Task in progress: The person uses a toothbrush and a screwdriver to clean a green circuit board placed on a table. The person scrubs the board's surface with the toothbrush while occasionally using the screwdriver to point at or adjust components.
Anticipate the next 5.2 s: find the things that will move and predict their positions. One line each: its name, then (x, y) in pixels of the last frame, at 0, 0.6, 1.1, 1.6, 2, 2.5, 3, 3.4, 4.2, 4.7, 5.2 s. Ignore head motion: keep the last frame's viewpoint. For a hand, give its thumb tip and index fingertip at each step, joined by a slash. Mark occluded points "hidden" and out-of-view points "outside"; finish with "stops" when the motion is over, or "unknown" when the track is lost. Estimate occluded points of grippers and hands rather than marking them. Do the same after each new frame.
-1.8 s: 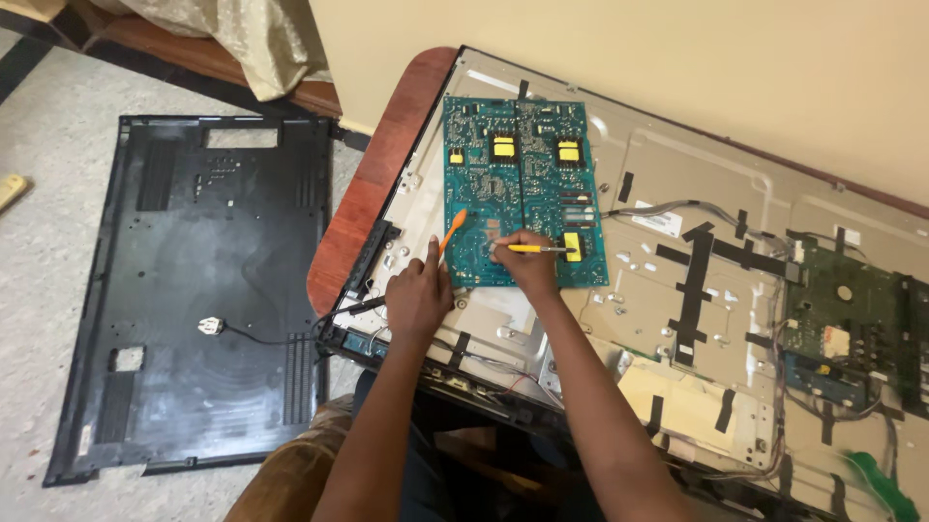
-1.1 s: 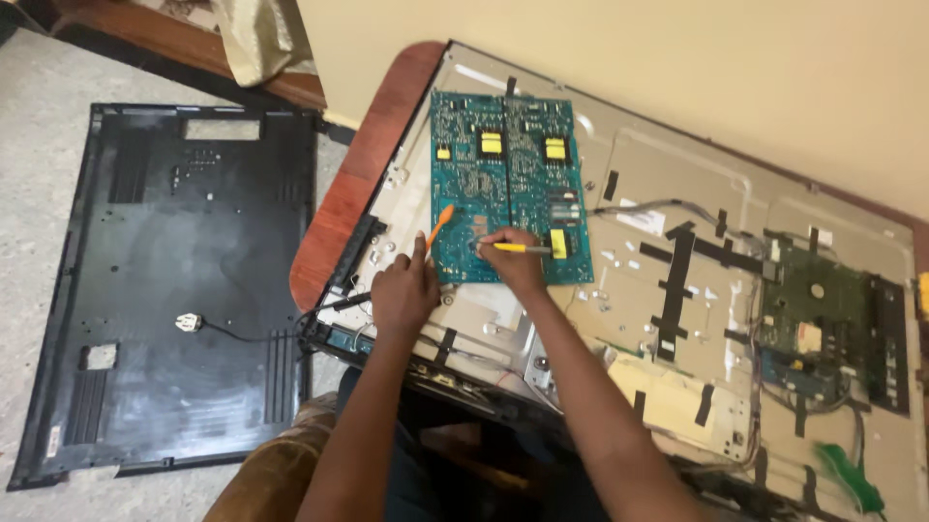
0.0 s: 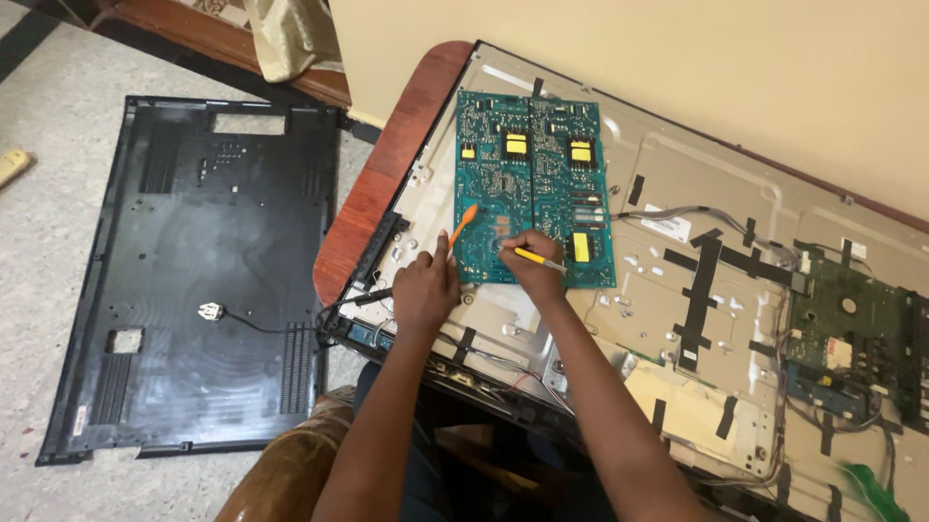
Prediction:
yellow screwdriver: (531, 257) (534, 254) (533, 249) (536, 247) (540, 243) (535, 248) (537, 247) (537, 239) (530, 252) stops

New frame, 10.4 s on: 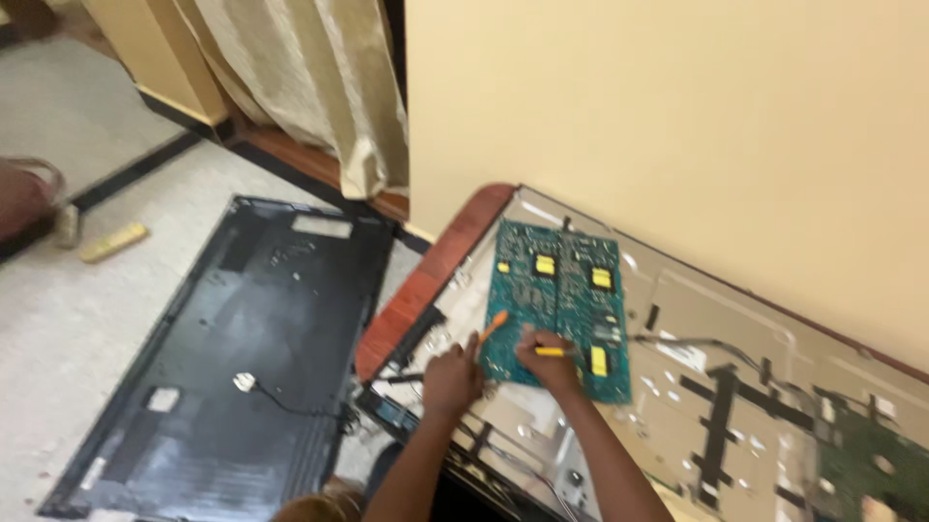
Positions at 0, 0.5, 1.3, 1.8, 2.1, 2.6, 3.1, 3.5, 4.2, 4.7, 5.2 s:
yellow screwdriver: (550, 351) (550, 356) (557, 381) (559, 384) (562, 380) (559, 343) stops
left hand: (478, 370)/(476, 336) (478, 376)/(476, 341) (485, 379)/(480, 347) (487, 379)/(482, 347) (483, 376)/(479, 344) (472, 355)/(469, 326) stops

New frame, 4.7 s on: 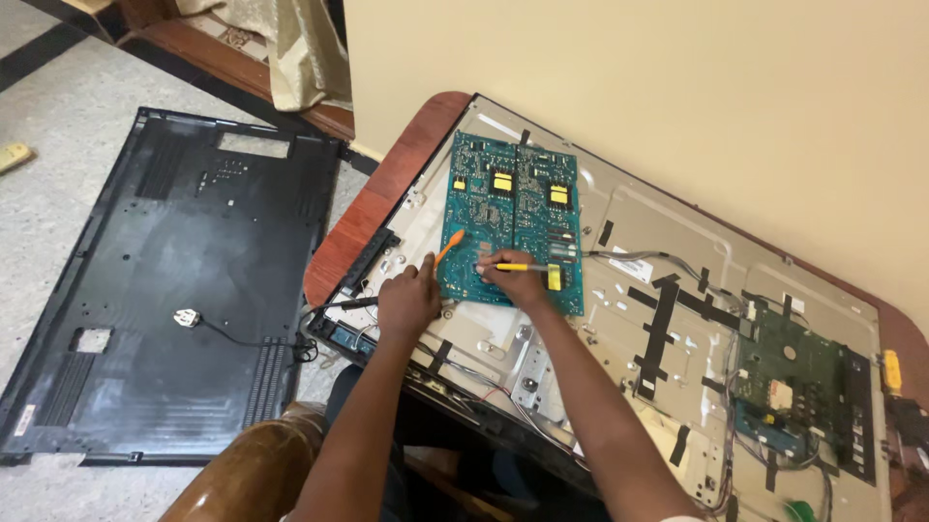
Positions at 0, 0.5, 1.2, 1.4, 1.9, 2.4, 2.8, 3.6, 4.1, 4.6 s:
orange toothbrush: (446, 249) (443, 245) (468, 274) (465, 276) (474, 279) (477, 272) (476, 276) (452, 249) stops
left hand: (432, 280)/(428, 252) (433, 280)/(429, 251) (462, 307)/(462, 301) (465, 312)/(459, 290) (469, 307)/(467, 305) (481, 309)/(479, 309) (478, 320)/(475, 311) (436, 289)/(435, 257) (441, 277)/(437, 252) (441, 277)/(437, 252)
right hand: (480, 268)/(481, 263) (479, 270)/(482, 266) (494, 260)/(498, 257) (497, 260)/(500, 256) (494, 260)/(498, 255) (495, 263)/(498, 258) (494, 261)/(497, 257) (498, 272)/(498, 269) stops

